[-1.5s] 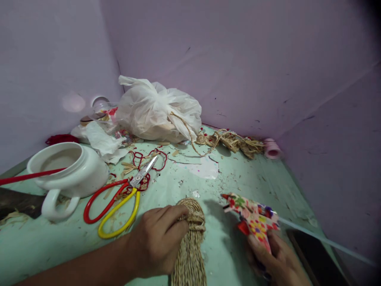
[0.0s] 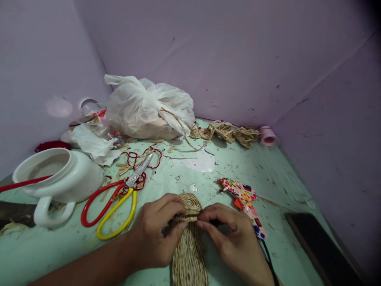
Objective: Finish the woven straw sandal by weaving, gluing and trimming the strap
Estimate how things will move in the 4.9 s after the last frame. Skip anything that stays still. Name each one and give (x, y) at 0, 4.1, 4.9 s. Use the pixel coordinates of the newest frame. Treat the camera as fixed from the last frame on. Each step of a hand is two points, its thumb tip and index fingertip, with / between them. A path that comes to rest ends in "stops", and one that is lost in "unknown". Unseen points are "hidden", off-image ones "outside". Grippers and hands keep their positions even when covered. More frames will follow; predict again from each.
colorful patterned glue gun: (244, 199) (252, 201) (244, 195)
left hand: (180, 222)/(187, 217) (181, 221)/(189, 221) (184, 201)/(189, 202)
right hand: (202, 220)/(198, 226) (245, 214)/(247, 227) (205, 223)/(197, 214)

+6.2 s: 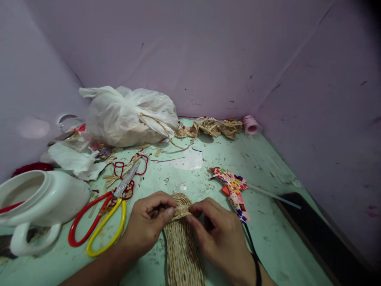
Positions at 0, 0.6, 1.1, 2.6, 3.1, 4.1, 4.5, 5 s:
woven straw sandal: (182, 241) (182, 242) (182, 242) (173, 238) (175, 243) (180, 250) (184, 255) (184, 253)
left hand: (174, 209)/(175, 210) (175, 213)/(177, 213) (174, 215)/(178, 215) (163, 222)/(170, 229) (165, 225)/(167, 230) (167, 219)/(164, 226) (172, 213)/(163, 206) (174, 215)/(166, 212)
right hand: (192, 217)/(190, 216) (192, 218)/(187, 215) (192, 220)/(184, 213) (187, 219)/(184, 215) (189, 219)/(185, 214) (197, 213)/(191, 214) (198, 209)/(194, 208) (190, 213)/(187, 212)

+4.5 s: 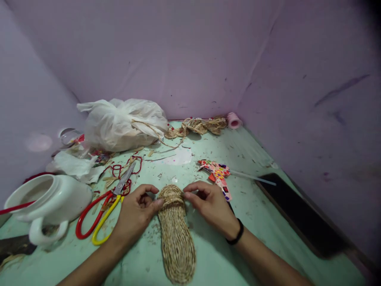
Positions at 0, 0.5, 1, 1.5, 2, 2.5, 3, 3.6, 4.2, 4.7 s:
woven straw sandal: (176, 232) (177, 230) (177, 229) (177, 228) (175, 226) (175, 226) (175, 226) (175, 227) (164, 222) (170, 230)
left hand: (164, 200)/(157, 196) (165, 201)/(160, 200) (168, 200)/(162, 197) (166, 202)/(168, 197) (167, 201)/(169, 200) (166, 202)/(169, 200) (166, 201)/(169, 200) (167, 204)/(169, 198) (159, 210)/(162, 205) (147, 196)/(150, 198)
right hand: (187, 195)/(183, 195) (180, 199)/(178, 198) (181, 198)/(179, 199) (176, 200)/(171, 190) (177, 200)/(171, 196) (177, 199)/(171, 196) (177, 199)/(171, 195) (178, 199)/(172, 196) (177, 205)/(174, 200) (207, 175)/(204, 174)

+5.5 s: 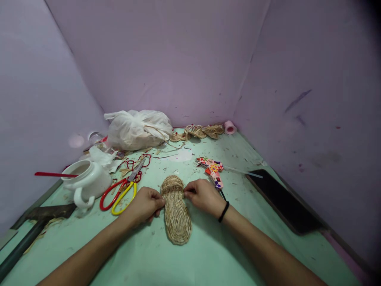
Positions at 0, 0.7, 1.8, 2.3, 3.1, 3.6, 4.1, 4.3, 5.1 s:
woven straw sandal: (176, 208) (170, 196) (169, 191) stops
long twisted straw strand: (163, 137) (163, 137) (163, 137) (164, 138) (206, 117) (199, 210) (188, 206) (234, 204) (230, 197)
right hand: (188, 194)/(182, 197) (184, 205)/(180, 200) (191, 204)/(184, 206) (166, 140)/(167, 141) (208, 109)/(207, 112) (197, 209)/(194, 215) (182, 201)/(176, 199) (164, 211)/(154, 206) (166, 216)/(161, 223)

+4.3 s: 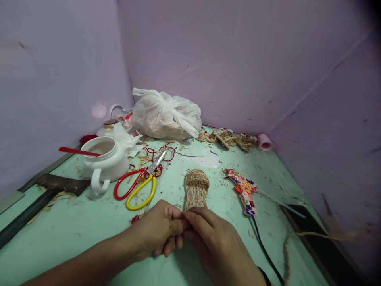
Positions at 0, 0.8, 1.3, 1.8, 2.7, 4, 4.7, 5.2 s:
long twisted straw strand: (287, 250) (282, 237) (284, 244) (274, 230) (281, 238) (273, 232) (272, 230) (270, 232)
left hand: (191, 224)/(180, 241) (197, 224)/(180, 247) (190, 225)/(184, 244) (183, 215)/(175, 232) (184, 218)/(180, 227) (179, 215)/(180, 221) (182, 214)/(185, 227) (173, 199)/(177, 204)
right hand: (193, 227)/(182, 217) (200, 239)/(193, 246) (197, 236)/(191, 241) (213, 219)/(209, 223) (206, 221)/(204, 226) (193, 219)/(187, 224) (194, 216)/(187, 220) (215, 212)/(208, 209)

